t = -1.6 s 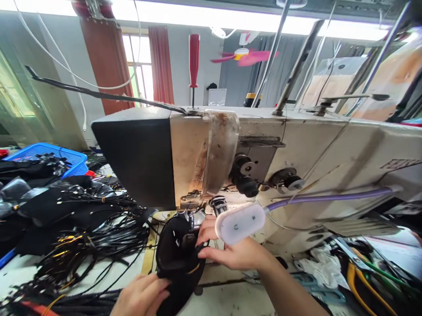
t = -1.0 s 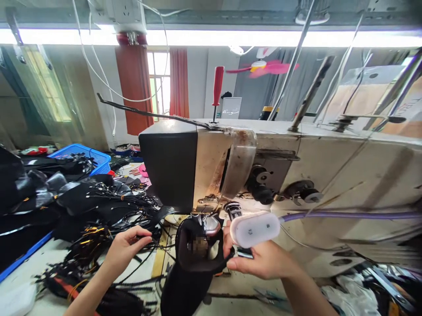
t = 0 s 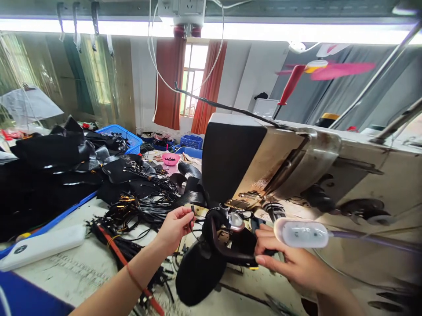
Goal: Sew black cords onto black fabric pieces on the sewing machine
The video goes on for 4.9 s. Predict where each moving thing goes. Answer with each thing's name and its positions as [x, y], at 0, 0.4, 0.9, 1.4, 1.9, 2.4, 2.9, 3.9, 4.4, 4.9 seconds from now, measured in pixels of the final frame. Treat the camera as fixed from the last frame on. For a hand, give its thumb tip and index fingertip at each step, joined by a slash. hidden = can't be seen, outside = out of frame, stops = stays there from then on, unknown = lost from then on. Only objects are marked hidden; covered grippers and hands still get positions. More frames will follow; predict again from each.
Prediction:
black fabric shoe upper: [208, 259] [209, 260] [205, 258] [207, 255] [207, 255] [206, 258] [213, 255] [215, 241] [213, 249] [221, 244]
thin black cord: [194, 233] [198, 239] [203, 219] [214, 211] [215, 209] [218, 213] [223, 215] hidden hidden hidden
left hand: [198, 214]/[194, 214] [206, 228]/[203, 224] [205, 218]/[206, 214] [210, 214]/[209, 212] [212, 215]/[212, 210] [212, 211]/[220, 214] [216, 217]/[219, 221] [231, 217]/[227, 213] [221, 214]/[215, 214] [214, 217]/[228, 220]
right hand: [255, 254]/[261, 263] [254, 256]/[259, 264] [233, 238]/[220, 222] [226, 231]/[215, 223] [226, 217]/[218, 211] [228, 222]/[219, 220] [246, 232]/[241, 236] [231, 233]/[229, 230] [229, 231]/[225, 224] [231, 235]/[226, 226]

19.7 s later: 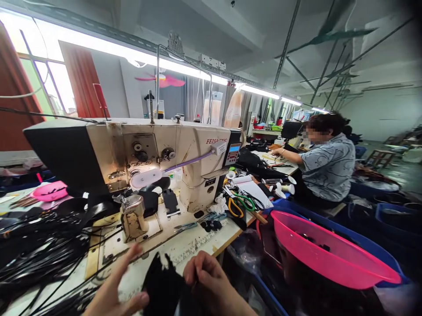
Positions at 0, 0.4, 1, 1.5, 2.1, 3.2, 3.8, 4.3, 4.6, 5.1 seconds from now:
black fabric shoe upper: [168, 290] [163, 289] [165, 303] [157, 309] [159, 307] outside [171, 312] [171, 312] [170, 313] [166, 306]
scissors with yellow and green handles: [239, 203] [236, 206] [213, 287] [203, 290] [205, 284] outside [215, 305] [215, 299] [216, 301] [200, 244]
left hand: [144, 296]/[148, 253] [153, 295]/[153, 285] [161, 276]/[160, 274] [155, 277]/[157, 278] [162, 276]/[161, 283] [169, 306]/[170, 287] [167, 293]/[163, 290] [166, 296]/[162, 291] [167, 295]/[162, 291] [150, 298]/[152, 291]
right hand: [200, 280]/[198, 279] [232, 193]/[234, 191] [209, 314]/[208, 280] outside/[205, 290] [200, 313]/[207, 284] outside [222, 299]/[217, 297] [219, 288]/[217, 290] [229, 302]/[223, 299] [190, 274]/[189, 254]

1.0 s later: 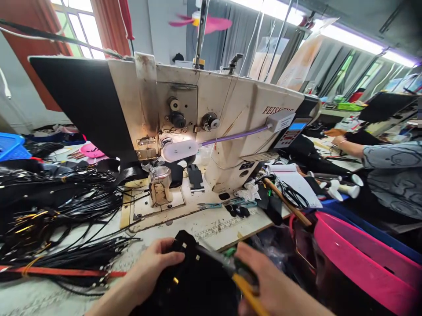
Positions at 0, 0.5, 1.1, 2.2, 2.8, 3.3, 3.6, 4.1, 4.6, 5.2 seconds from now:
black fabric shoe upper: [191, 281] [184, 287] [187, 287] [199, 299] [198, 294] [198, 294] [197, 296] [194, 290] [186, 276] [184, 284]
scissors with yellow and green handles: [236, 272] [223, 269] [226, 265] [236, 298] [233, 285] [234, 280] [235, 282] [228, 230] [222, 241] [236, 240]
left hand: [188, 255]/[185, 249] [183, 257]/[183, 255] [191, 259]/[187, 261] [196, 286]/[195, 264] [194, 275]/[189, 268] [194, 278]/[188, 270] [194, 278]/[189, 270] [180, 284]/[180, 270] [190, 263]/[186, 243] [196, 252]/[190, 246]
right hand: [237, 307]/[236, 271] [219, 298]/[231, 277] [223, 296]/[234, 272] outside/[247, 307] [247, 290]/[243, 287] [245, 278]/[242, 280] [255, 295]/[249, 290] [220, 265]/[218, 240] [202, 268]/[204, 255] [236, 256]/[249, 241]

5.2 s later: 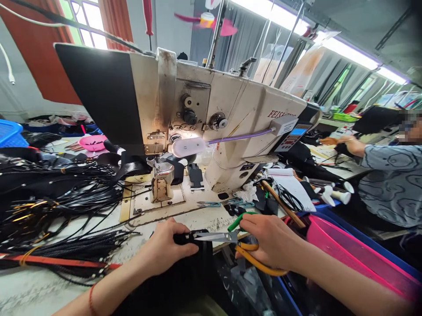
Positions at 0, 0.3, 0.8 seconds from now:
left hand: [197, 246]/[191, 241] [197, 250]/[190, 247] [197, 251]/[190, 249]
right hand: [235, 252]/[247, 238] [244, 229]/[245, 228] [243, 234]/[245, 237]

